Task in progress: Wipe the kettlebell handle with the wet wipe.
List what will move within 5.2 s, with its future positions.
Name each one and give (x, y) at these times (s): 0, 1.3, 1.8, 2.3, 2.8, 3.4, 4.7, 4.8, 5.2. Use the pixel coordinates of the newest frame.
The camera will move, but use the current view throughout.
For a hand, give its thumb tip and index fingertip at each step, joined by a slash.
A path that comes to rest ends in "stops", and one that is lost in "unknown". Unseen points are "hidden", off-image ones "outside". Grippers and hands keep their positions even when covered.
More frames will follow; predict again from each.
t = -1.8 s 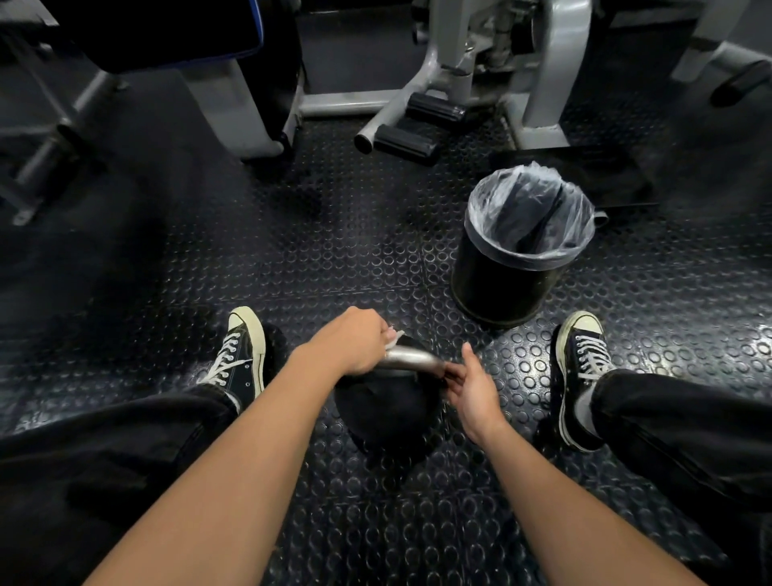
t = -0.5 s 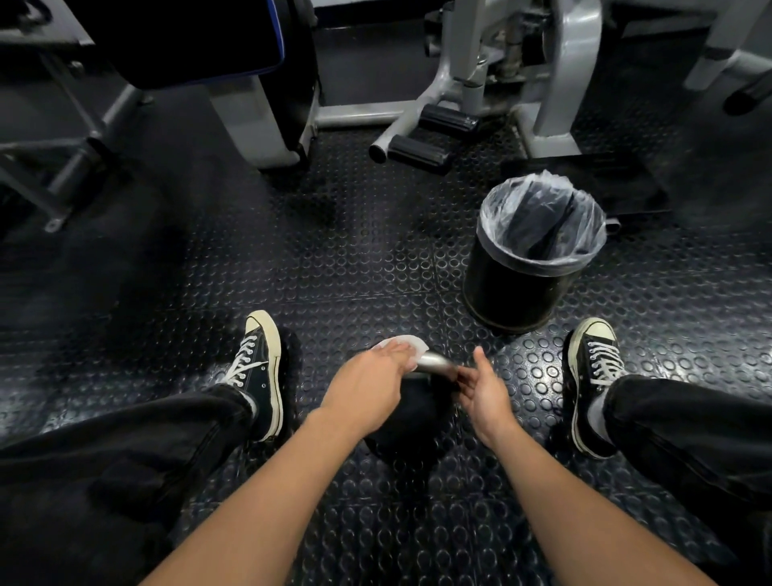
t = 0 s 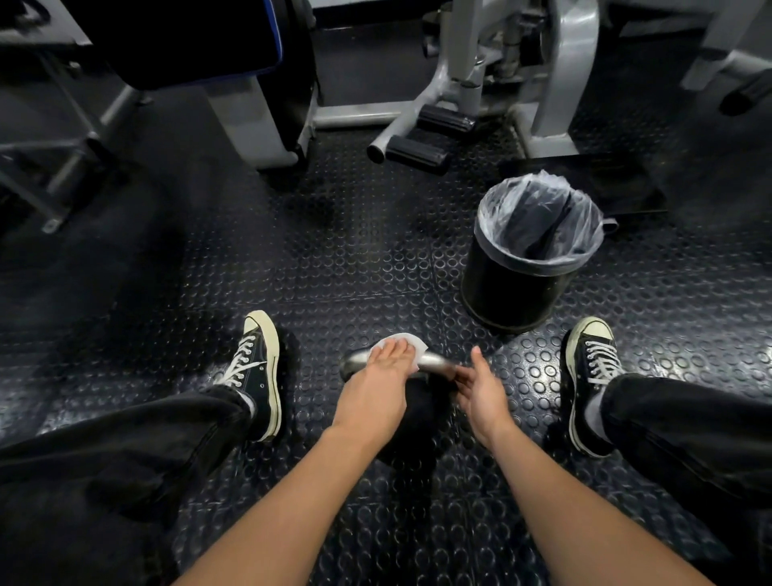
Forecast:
white wet wipe: (402, 346) (399, 356) (399, 354) (398, 357) (404, 378) (404, 374) (405, 379) (400, 380) (388, 378)
left hand: (393, 362)/(406, 327) (382, 402)/(406, 365) (384, 400)/(408, 364) (398, 381)/(407, 362) (398, 371)/(394, 375) (405, 372)/(402, 366) (391, 369)/(388, 371) (388, 367)/(383, 369) (374, 368)/(371, 367)

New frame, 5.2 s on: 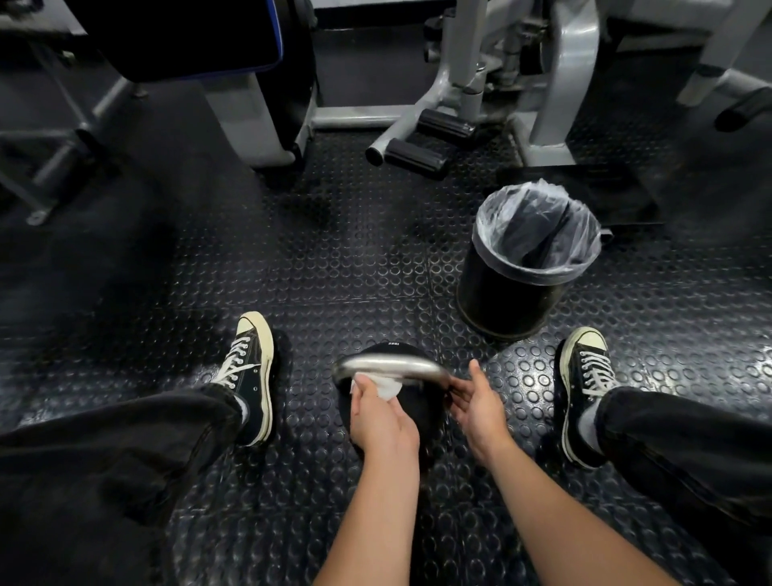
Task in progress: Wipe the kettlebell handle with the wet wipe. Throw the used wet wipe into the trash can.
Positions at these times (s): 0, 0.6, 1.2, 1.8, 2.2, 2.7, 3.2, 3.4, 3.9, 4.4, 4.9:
white wet wipe: (381, 385) (392, 387) (398, 390) (403, 390) (394, 388) (408, 395) (426, 385) (421, 343) (424, 254) (463, 160) (541, 189)
left hand: (367, 375)/(365, 374) (381, 378)/(381, 371) (381, 378)/(388, 366) (387, 381)/(391, 370) (381, 378)/(385, 366) (390, 381)/(400, 375) (403, 354)/(434, 363) (430, 340)/(427, 322) (376, 266)/(371, 246) (420, 147)/(416, 136) (511, 159)/(509, 147)
right hand: (469, 365)/(444, 379) (468, 365)/(442, 378) (467, 365)/(442, 381) (467, 367)/(443, 381) (468, 367)/(443, 381) (465, 365)/(443, 381) (443, 339)/(445, 368) (415, 319)/(426, 343) (476, 224)/(476, 228) (518, 152)/(520, 134) (569, 182)/(567, 169)

